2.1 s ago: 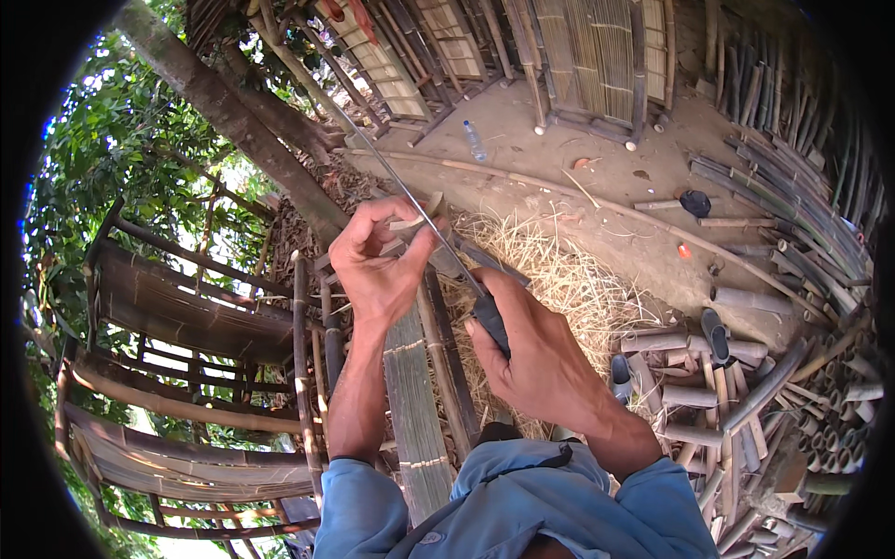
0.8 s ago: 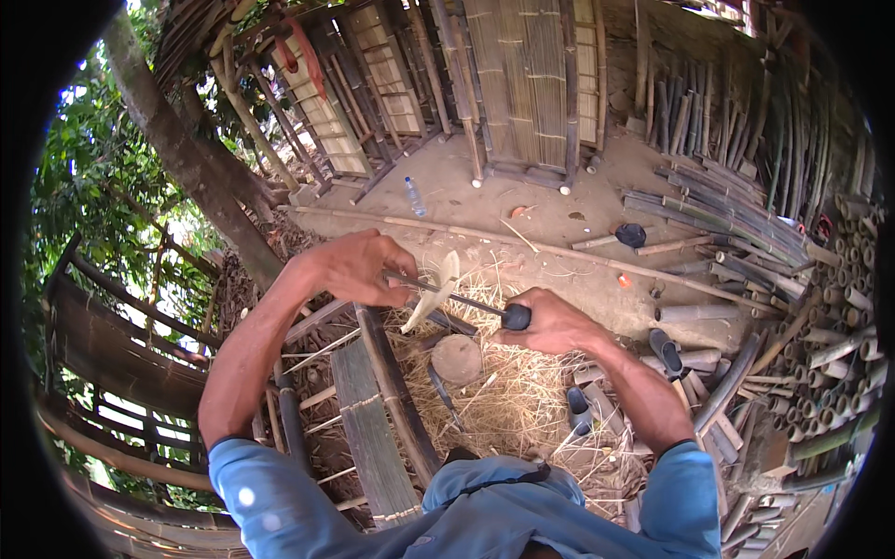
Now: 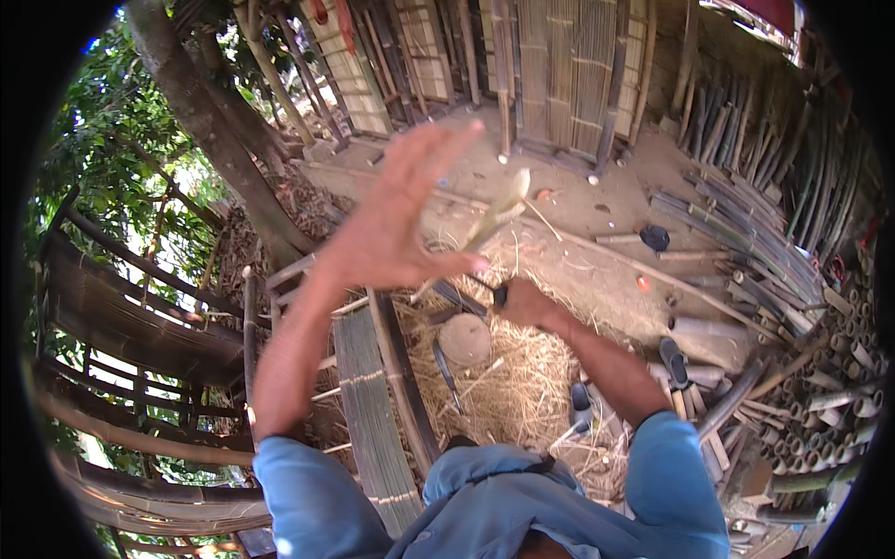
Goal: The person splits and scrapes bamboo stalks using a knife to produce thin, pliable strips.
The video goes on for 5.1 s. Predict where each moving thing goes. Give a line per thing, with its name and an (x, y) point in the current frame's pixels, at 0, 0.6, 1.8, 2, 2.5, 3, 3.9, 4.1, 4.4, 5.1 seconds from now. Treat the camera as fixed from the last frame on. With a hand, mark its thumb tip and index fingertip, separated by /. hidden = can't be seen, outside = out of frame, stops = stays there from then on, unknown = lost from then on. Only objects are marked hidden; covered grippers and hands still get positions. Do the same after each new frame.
machete with black handle: (482, 284) (416, 166) (400, 290) (398, 290) (392, 297) (398, 300) (449, 252) (435, 244) (433, 292) (444, 256)
long bamboo slat: (475, 240) (334, 129) (326, 235) (323, 233) (316, 240) (305, 259) (401, 211) (389, 216) (376, 209) (374, 176)
right hand: (491, 308)/(504, 305) (441, 219)/(453, 194) (419, 319)/(430, 299) (416, 324)/(427, 302) (412, 329)/(421, 305) (412, 331)/(421, 305) (480, 302)/(489, 277) (458, 290)/(467, 268) (442, 314)/(450, 298) (462, 293)/(470, 273)

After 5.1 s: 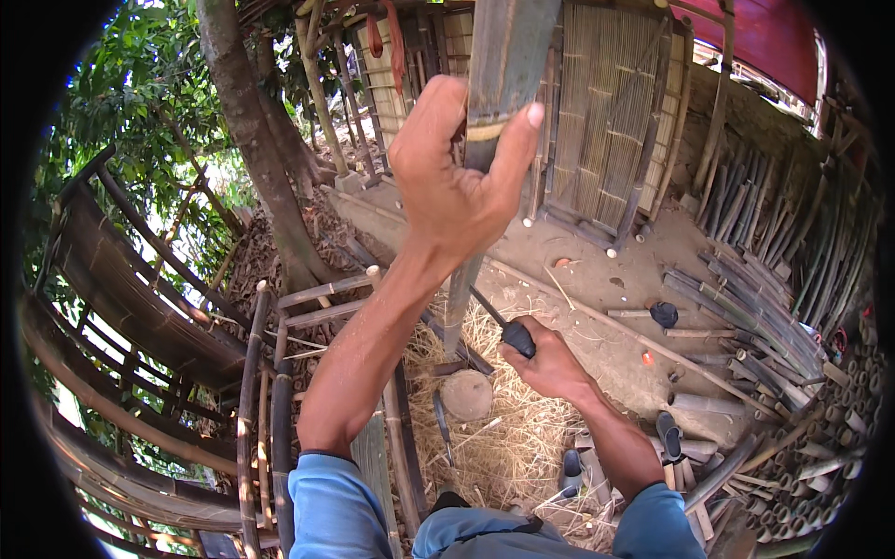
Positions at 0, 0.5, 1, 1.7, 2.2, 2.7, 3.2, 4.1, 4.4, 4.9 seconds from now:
machete with black handle: (492, 310) (431, 327) (445, 346) (442, 344) (434, 334) (460, 413) (458, 395) (474, 426) (451, 389) (469, 449)
long bamboo slat: (475, 231) (385, 267) (412, 299) (411, 313) (406, 314) (401, 315) (407, 291) (412, 332) (410, 335) (392, 309)
left hand: (524, 111)/(489, 123) (364, 47)/(368, 49) (377, 178)/(372, 173) (404, 166)/(401, 170) unknown
right hand: (503, 348)/(513, 331) (450, 366)/(458, 346) (442, 365)/(453, 360) (451, 369)/(462, 362) (440, 357)/(456, 351) (461, 425)/(469, 427) (458, 406)/(462, 407) (472, 435)/(484, 428) (451, 412)/(460, 405) (475, 466)/(481, 466)

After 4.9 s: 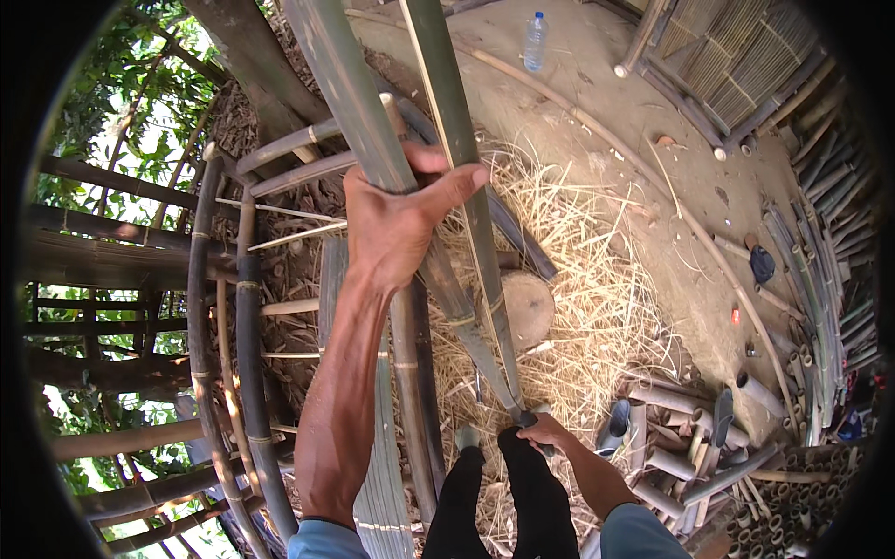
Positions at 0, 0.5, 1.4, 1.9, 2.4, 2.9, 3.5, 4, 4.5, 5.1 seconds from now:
machete with black handle: (515, 405) (512, 405) (544, 417) (587, 465) (618, 464) hidden hidden hidden hidden hidden
long bamboo slat: (420, 231) (390, 225) (154, 267) hidden hidden hidden hidden hidden hidden hidden
left hand: (479, 173)/(460, 168) (451, 174)/(436, 169) (122, 153)/(215, 219) unknown
right hand: (519, 434)/(527, 433) (516, 427)/(522, 431) (542, 450)/(548, 441) (576, 502)/(587, 503) (601, 511)/(611, 505) unknown

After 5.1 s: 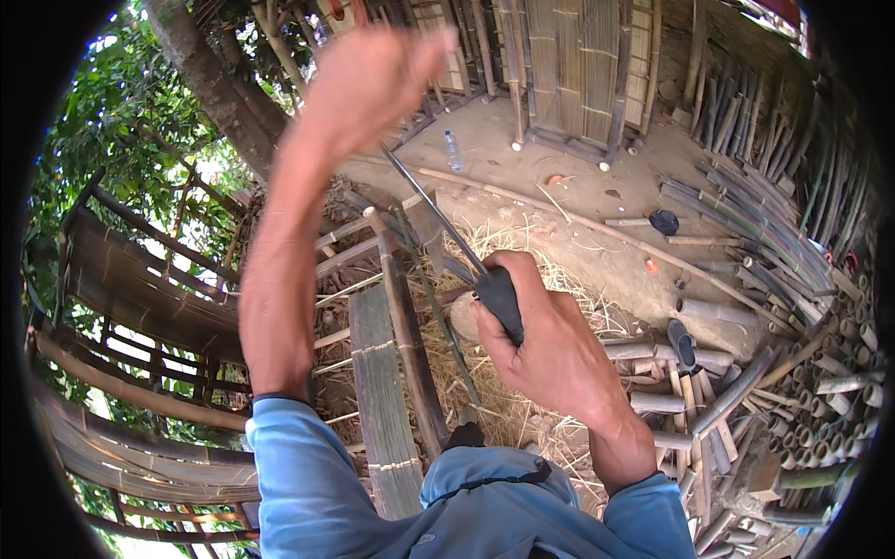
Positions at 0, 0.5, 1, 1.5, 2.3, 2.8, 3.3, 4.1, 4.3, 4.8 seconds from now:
machete with black handle: (447, 228) (442, 225) (459, 274) (480, 202) (374, 205) (387, 189) (348, 134) (403, 211) (436, 251) (426, 194)
long bamboo slat: (424, 226) (420, 233) (427, 267) (444, 226) (332, 196) (311, 178) (360, 154) (386, 214) (398, 225) (403, 200)
left hand: (433, 50)/(415, 69) outside (431, 221)/(414, 222) (402, 192)/(404, 172) (338, 171)/(328, 157) (294, 88)/(289, 84) (225, 16)/(233, 28) (339, 109)/(334, 115) (343, 101)/(339, 107) (360, 86)/(357, 90)
right hand: (482, 317)/(496, 279) (483, 299)/(501, 266) (478, 322)/(492, 321) (538, 227)/(534, 216) (382, 244)/(402, 232) (395, 214)/(411, 203) (358, 170)/(388, 158) (419, 229)/(429, 223) (448, 265)/(459, 257) (439, 230)/(448, 220)

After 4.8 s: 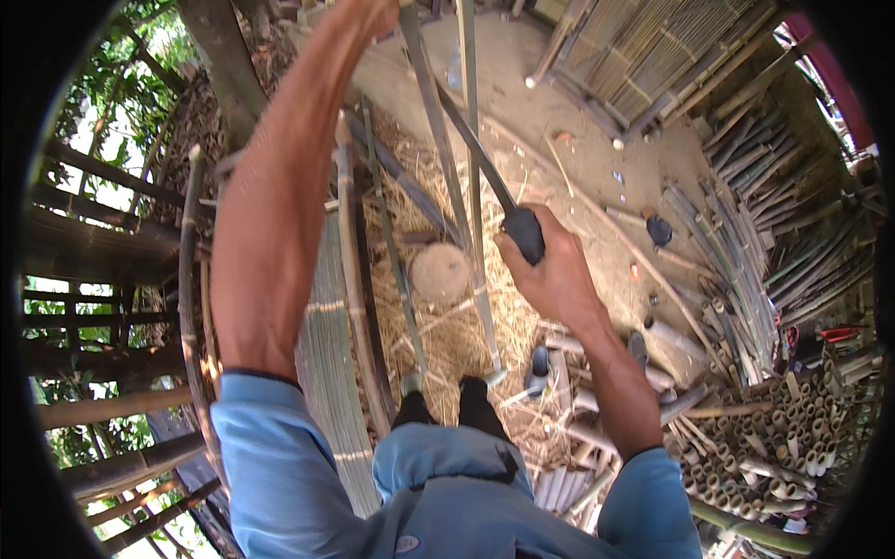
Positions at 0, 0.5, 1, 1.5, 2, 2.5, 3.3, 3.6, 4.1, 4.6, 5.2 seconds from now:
machete with black handle: (489, 170) (497, 303) (498, 295) (500, 325) (496, 313) (496, 347) (497, 347) (501, 363) (504, 369) (477, 303) (366, 345)
long bamboo slat: (459, 182) (479, 203) (477, 230) (477, 240) (477, 236) (476, 218) (468, 226) (469, 222) (449, 204) (283, 253) (311, 451)
left hand: outside (475, 172)/(445, 141) (497, 203)/(489, 202) (501, 200)/(488, 194) (501, 193)/(488, 193) (507, 200)/(498, 197) (500, 202)/(489, 197) (501, 201)/(493, 197) (453, 199)/(465, 211) (274, 241)/(296, 244) (289, 472)/(298, 455)
right hand: (500, 248)/(513, 228) (500, 334)/(506, 340) (502, 320)/(512, 311) (500, 351)/(504, 349) (495, 339)/(499, 331) (499, 365)/(504, 368) (495, 367)/(498, 370) (507, 382)/(512, 384) (505, 392)/(516, 387) (475, 360)/(487, 342) (409, 366)/(403, 339)

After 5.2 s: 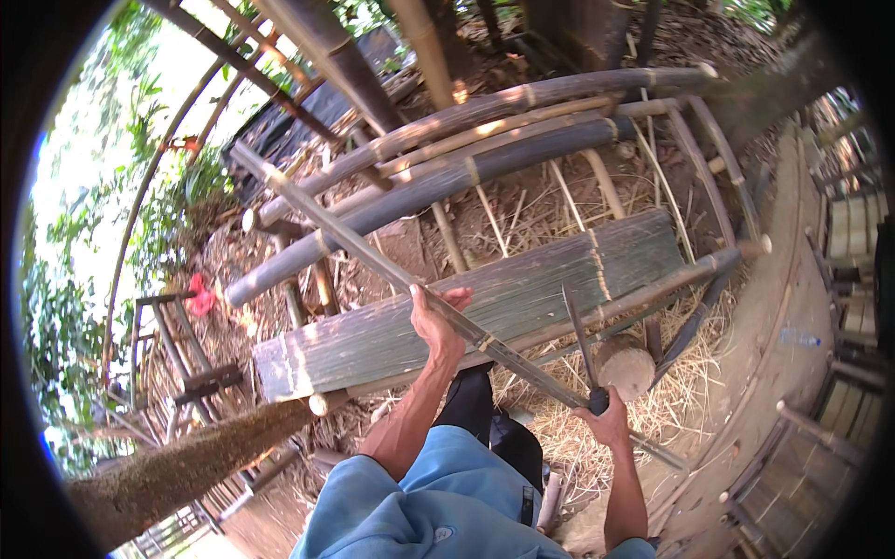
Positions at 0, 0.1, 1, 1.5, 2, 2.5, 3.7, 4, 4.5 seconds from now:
machete with black handle: (585, 352) (585, 346) (504, 236) (547, 285) (572, 297) (575, 306) (588, 338) (589, 354) (589, 405)
long bamboo slat: (450, 314) (447, 329) (518, 282) (506, 259) (507, 259) (511, 242) (504, 252) (507, 241) (532, 201)
thin green bamboo strip: (684, 352) (684, 352) (684, 352) (684, 352) (684, 352) (684, 352) (684, 352) (684, 352) (661, 309)
left hand: (409, 286)/(437, 292) (399, 299)/(427, 302) (484, 276)/(472, 279) (463, 260)/(452, 266) (468, 261)/(455, 264) (460, 258)/(450, 263) (459, 266)/(452, 264) (458, 262)/(452, 256) (550, 355)/(553, 341)
right hand: (574, 411)/(597, 394) (580, 404)/(602, 386) (525, 274)/(542, 251) (538, 317)/(559, 314) (538, 314)/(553, 330) (546, 325)/(556, 337) (558, 353)/(565, 364) (559, 368)/(565, 380) (562, 418)/(568, 422)

